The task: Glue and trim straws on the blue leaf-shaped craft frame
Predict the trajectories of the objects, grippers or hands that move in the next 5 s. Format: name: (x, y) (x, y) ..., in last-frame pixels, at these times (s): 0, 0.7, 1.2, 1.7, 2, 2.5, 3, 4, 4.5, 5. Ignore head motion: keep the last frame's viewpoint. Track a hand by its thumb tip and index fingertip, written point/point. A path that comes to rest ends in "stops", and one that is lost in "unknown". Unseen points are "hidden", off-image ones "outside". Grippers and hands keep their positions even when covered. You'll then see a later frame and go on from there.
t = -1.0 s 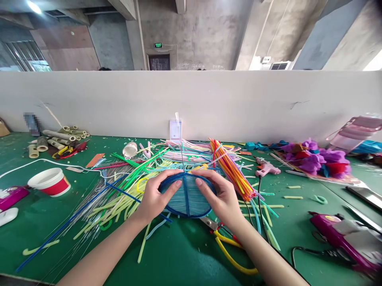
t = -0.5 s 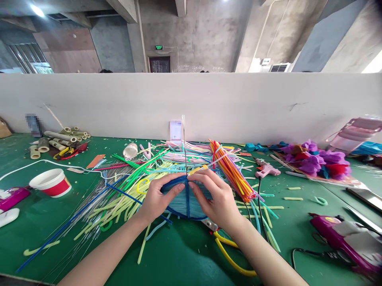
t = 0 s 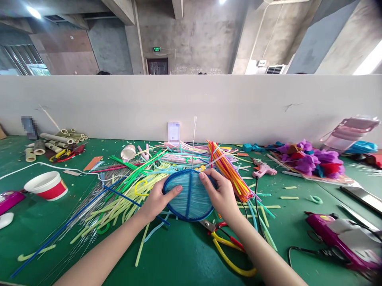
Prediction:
blue leaf-shaped craft frame: (189, 195) (187, 194) (166, 176) (158, 168) (156, 165) (158, 168) (158, 176) (162, 174) (168, 171) (158, 160)
yellow hot glue gun: (202, 169) (202, 169) (202, 169) (202, 169) (199, 174) (202, 167) (206, 162) (218, 159) (225, 159) (230, 161)
left hand: (181, 186)/(182, 177) (178, 184)/(179, 180) (158, 169)/(157, 167) (144, 165)/(145, 163) (145, 168)/(143, 166) (146, 168)/(145, 166) (155, 171)/(140, 161) (155, 171)/(143, 156) (174, 183)/(168, 166) (153, 168)/(147, 157)

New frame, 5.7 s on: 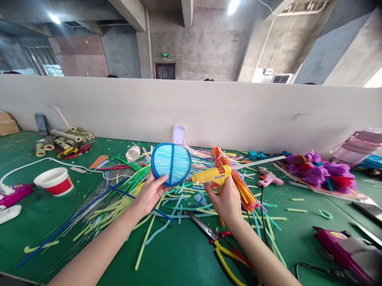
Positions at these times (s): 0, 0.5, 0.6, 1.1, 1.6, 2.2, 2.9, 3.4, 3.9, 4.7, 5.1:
blue leaf-shaped craft frame: (171, 164) (179, 168) (179, 168) (180, 168) (179, 168) (177, 167) (176, 167) (177, 169) (185, 179) stops
yellow hot glue gun: (213, 176) (202, 181) (201, 180) (201, 181) (202, 179) (204, 178) (208, 176) (220, 170) (231, 170) stops
left hand: (169, 175)/(161, 161) (174, 181)/(168, 163) (174, 181)/(168, 163) (175, 181)/(168, 163) (174, 180)/(168, 163) (172, 179)/(166, 162) (171, 179)/(164, 161) (171, 180)/(164, 161) (173, 181)/(169, 165) stops
right hand: (208, 181)/(217, 182) (204, 187)/(211, 190) (204, 187)/(210, 190) (206, 187)/(210, 191) (208, 187)/(211, 190) (211, 185)/(213, 187) (215, 183)/(217, 185) (216, 175)/(226, 179) (224, 174)/(228, 179) (227, 177)/(230, 187) (228, 177)/(230, 188)

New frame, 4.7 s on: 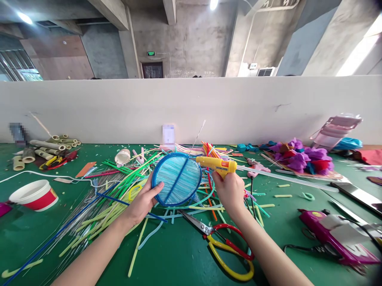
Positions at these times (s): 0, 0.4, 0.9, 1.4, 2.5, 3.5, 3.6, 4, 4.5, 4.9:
blue leaf-shaped craft frame: (177, 179) (176, 178) (173, 175) (171, 174) (173, 175) (170, 173) stops
left hand: (163, 182)/(160, 167) (162, 181)/(158, 165) (160, 179)/(155, 164) (159, 177)/(154, 163) (160, 178)/(157, 164) (157, 176)/(152, 162) stops
right hand: (215, 171)/(219, 181) (216, 172)/(219, 182) (216, 171)/(219, 179) (216, 171)/(219, 180) (216, 171)/(220, 179) (217, 172)/(219, 179) (217, 172)/(219, 179) (217, 172)/(218, 177) (217, 173)/(217, 174) (214, 173)/(220, 174)

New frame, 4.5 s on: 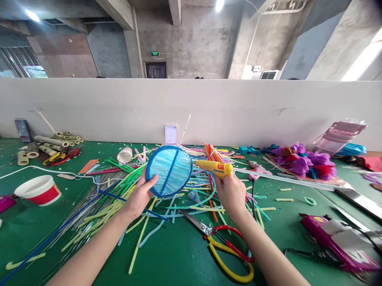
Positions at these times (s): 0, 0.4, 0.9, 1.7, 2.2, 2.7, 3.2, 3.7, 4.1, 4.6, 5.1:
yellow hot glue gun: (215, 168) (216, 168) (215, 169) (213, 170) (210, 171) (209, 173) (205, 178) (197, 183) (199, 181) (202, 179) (206, 176)
right hand: (219, 174)/(219, 175) (215, 174)/(221, 176) (216, 174)/(222, 171) (219, 176)/(220, 177) (217, 177)/(218, 177) (214, 178)/(216, 174) (206, 182)/(210, 180) (201, 187)/(203, 185) (205, 187)/(205, 185) (209, 185)/(209, 185) (212, 182)/(213, 183)

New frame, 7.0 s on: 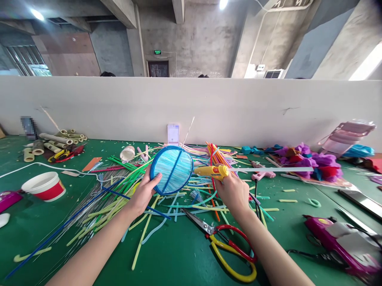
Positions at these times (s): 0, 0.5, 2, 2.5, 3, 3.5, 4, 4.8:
blue leaf-shaped craft frame: (172, 170) (172, 169) (151, 163) (146, 160) (145, 159) (155, 161) (171, 170) (172, 173)
yellow hot glue gun: (214, 172) (211, 174) (202, 178) (199, 179) stops
dark blue pipe cleaner: (128, 199) (128, 199) (128, 199) (128, 199) (123, 202) (183, 163) (195, 188) (181, 198)
left hand: (162, 172)/(155, 158) (161, 171)/(154, 158) (144, 167)/(139, 158) (139, 163)/(132, 156) (135, 162)/(132, 157) (143, 163)/(142, 155) (151, 167)/(157, 162) (154, 167)/(161, 164)
right hand: (218, 176)/(219, 169) (215, 177)/(215, 167) (206, 183)/(212, 184) (167, 200)/(169, 198) (157, 200)/(157, 204) (214, 178)/(210, 177) (237, 205)/(233, 198) (233, 213)/(229, 208)

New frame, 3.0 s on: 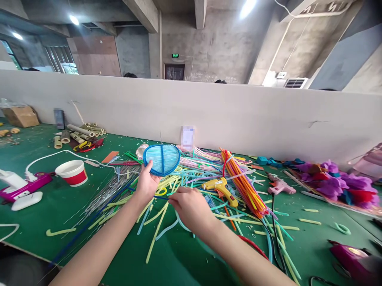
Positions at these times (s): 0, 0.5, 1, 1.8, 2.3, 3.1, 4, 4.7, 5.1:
blue leaf-shaped craft frame: (162, 159) (172, 162) (187, 173) (188, 176) (188, 175) (190, 173) (193, 175) (195, 177) (195, 179)
dark blue pipe cleaner: (156, 198) (219, 168) (222, 194) (215, 201) (216, 200) (225, 191) (227, 188) (227, 192) (226, 191)
left hand: (152, 160)/(150, 155) (161, 162)/(159, 154) (169, 167)/(174, 163) (172, 168)/(177, 165) (175, 170)/(178, 164) (180, 187)/(178, 163) (178, 177)/(182, 168) (179, 179)/(182, 173) (180, 179)/(184, 174)
right hand: (172, 200)/(171, 205) (236, 186)/(230, 185) (258, 218)/(253, 209) (252, 225)/(248, 219) (255, 222)/(249, 215) (264, 211)/(250, 201) (247, 179)/(231, 181) (249, 188)/(231, 190) (242, 183)/(224, 188)

